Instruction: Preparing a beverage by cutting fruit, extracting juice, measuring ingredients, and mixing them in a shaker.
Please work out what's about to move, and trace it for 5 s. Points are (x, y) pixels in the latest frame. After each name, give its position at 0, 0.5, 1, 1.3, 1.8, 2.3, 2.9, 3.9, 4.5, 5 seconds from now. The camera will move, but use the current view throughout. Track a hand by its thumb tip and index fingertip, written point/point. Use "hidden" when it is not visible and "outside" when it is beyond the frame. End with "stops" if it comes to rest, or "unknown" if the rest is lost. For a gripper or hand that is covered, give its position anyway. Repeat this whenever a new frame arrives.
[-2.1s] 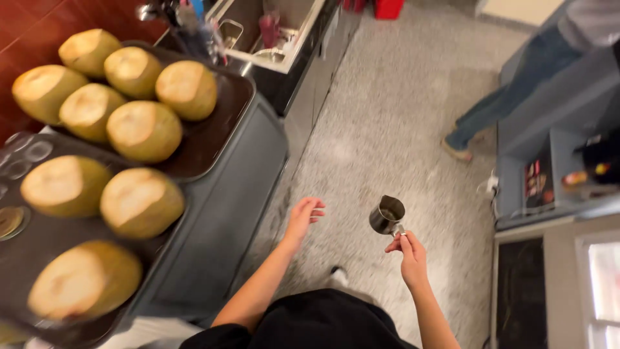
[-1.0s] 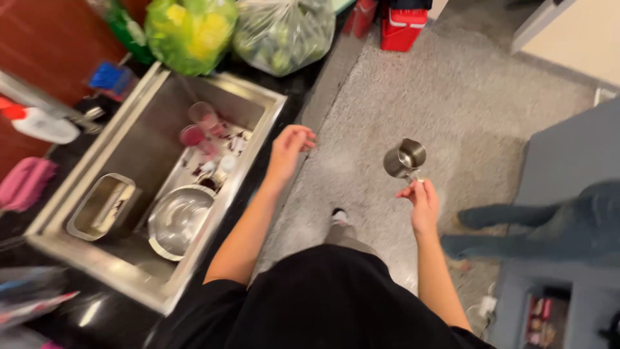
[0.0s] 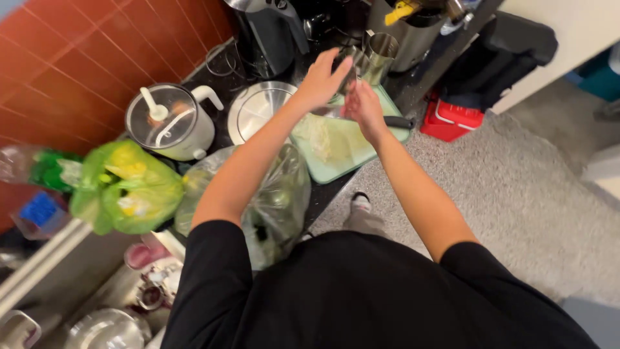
small steel pitcher: (377, 55) (346, 6) (342, 9) (337, 10) (335, 7) (333, 6) (335, 7) (348, 16) (307, 172) outside
left hand: (347, 61)/(335, 48) (353, 12)/outside (348, 4)/outside outside outside outside outside (304, 1)/(310, 4) (317, 250)/(307, 234) outside
right hand: (357, 81)/(350, 86) (344, 20)/(335, 28) (337, 25)/(330, 28) (333, 26)/(329, 33) (333, 23)/(328, 31) (331, 24)/(327, 31) (332, 23)/(327, 29) (352, 42)/(347, 51) (351, 172)/(344, 178) outside

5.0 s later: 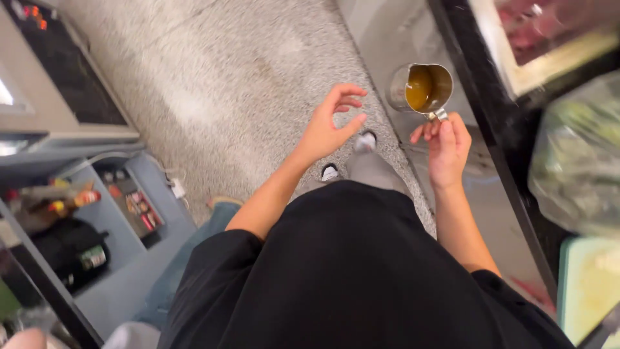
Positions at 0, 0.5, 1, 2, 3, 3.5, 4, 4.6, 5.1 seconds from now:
small steel pitcher: (421, 88) outside outside outside outside hidden hidden hidden hidden
left hand: (362, 118)/(359, 92) outside outside outside outside outside outside outside outside
right hand: (447, 122)/(436, 133) outside outside outside outside outside outside outside outside

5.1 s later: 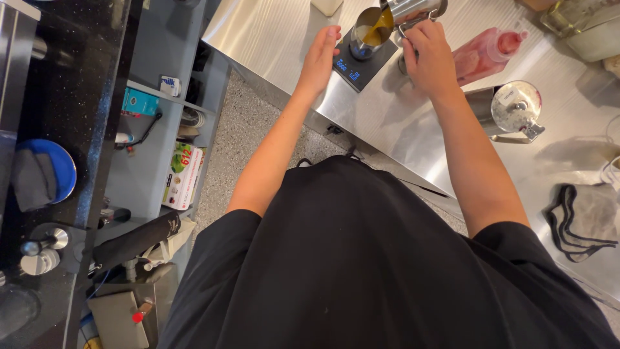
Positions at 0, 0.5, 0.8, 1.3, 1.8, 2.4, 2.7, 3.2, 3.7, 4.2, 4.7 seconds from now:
small steel pitcher: (412, 8) hidden hidden hidden (424, 54) (404, 105) stops
steel shaker tin: (371, 33) (371, 33) (371, 33) (371, 33) (371, 33) (371, 33) (371, 33) (371, 33) (371, 33) (365, 31) outside
left hand: (330, 32)/(340, 29) (331, 30)/(342, 25) (335, 32)/(343, 25) (341, 34)/(350, 30) (356, 104)/(351, 81) (384, 123)/(385, 105) (392, 66)/(380, 36) (527, 91)/(529, 81) (513, 66)/(517, 57) (389, 48)/(366, 5) (550, 2)/outside
right hand: (404, 43)/(406, 39) (409, 40)/(408, 35) (408, 41)/(408, 40) (415, 39)/(414, 40) (435, 54)/(428, 64) (409, 131)/(404, 128) (422, 140)/(426, 129) (547, 122)/(547, 126) (562, 118)/(563, 112) (502, 95)/(501, 90) (618, 85)/(618, 78)

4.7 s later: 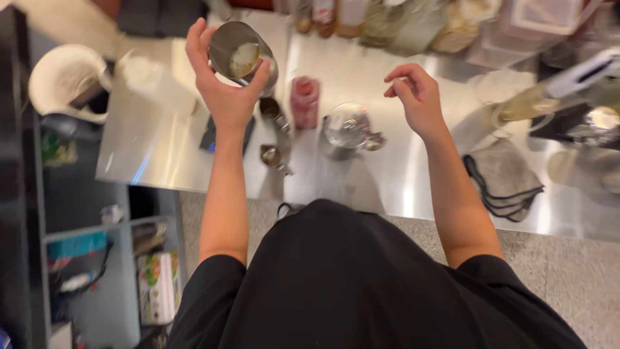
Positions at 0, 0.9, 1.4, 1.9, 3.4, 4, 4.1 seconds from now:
steel shaker tin: (241, 56) (411, 36) (419, 15) stops
left hand: (268, 65)/(206, 26) (428, 36)/outside (437, 21)/outside (437, 18)/outside (435, 23)/outside (438, 23)/outside (437, 23)/outside
right hand: (396, 82)/(393, 77) outside outside outside outside outside outside

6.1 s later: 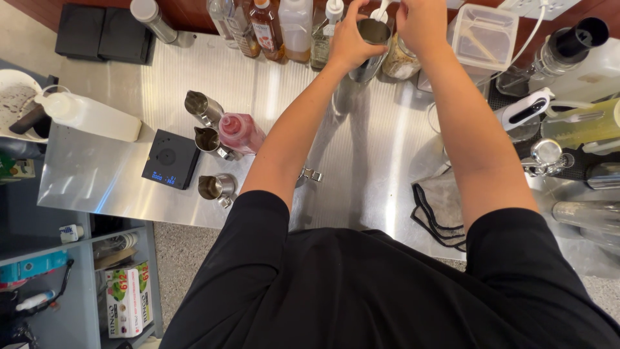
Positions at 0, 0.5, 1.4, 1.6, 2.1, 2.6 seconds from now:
steel shaker tin: (371, 46) (371, 52) (371, 50) (369, 55) (364, 56) hidden
left hand: (385, 49)/(365, 1) (384, 57)/(364, 9) (384, 55)/(364, 6) (384, 58)/(362, 10) (380, 57)/(358, 14) unknown

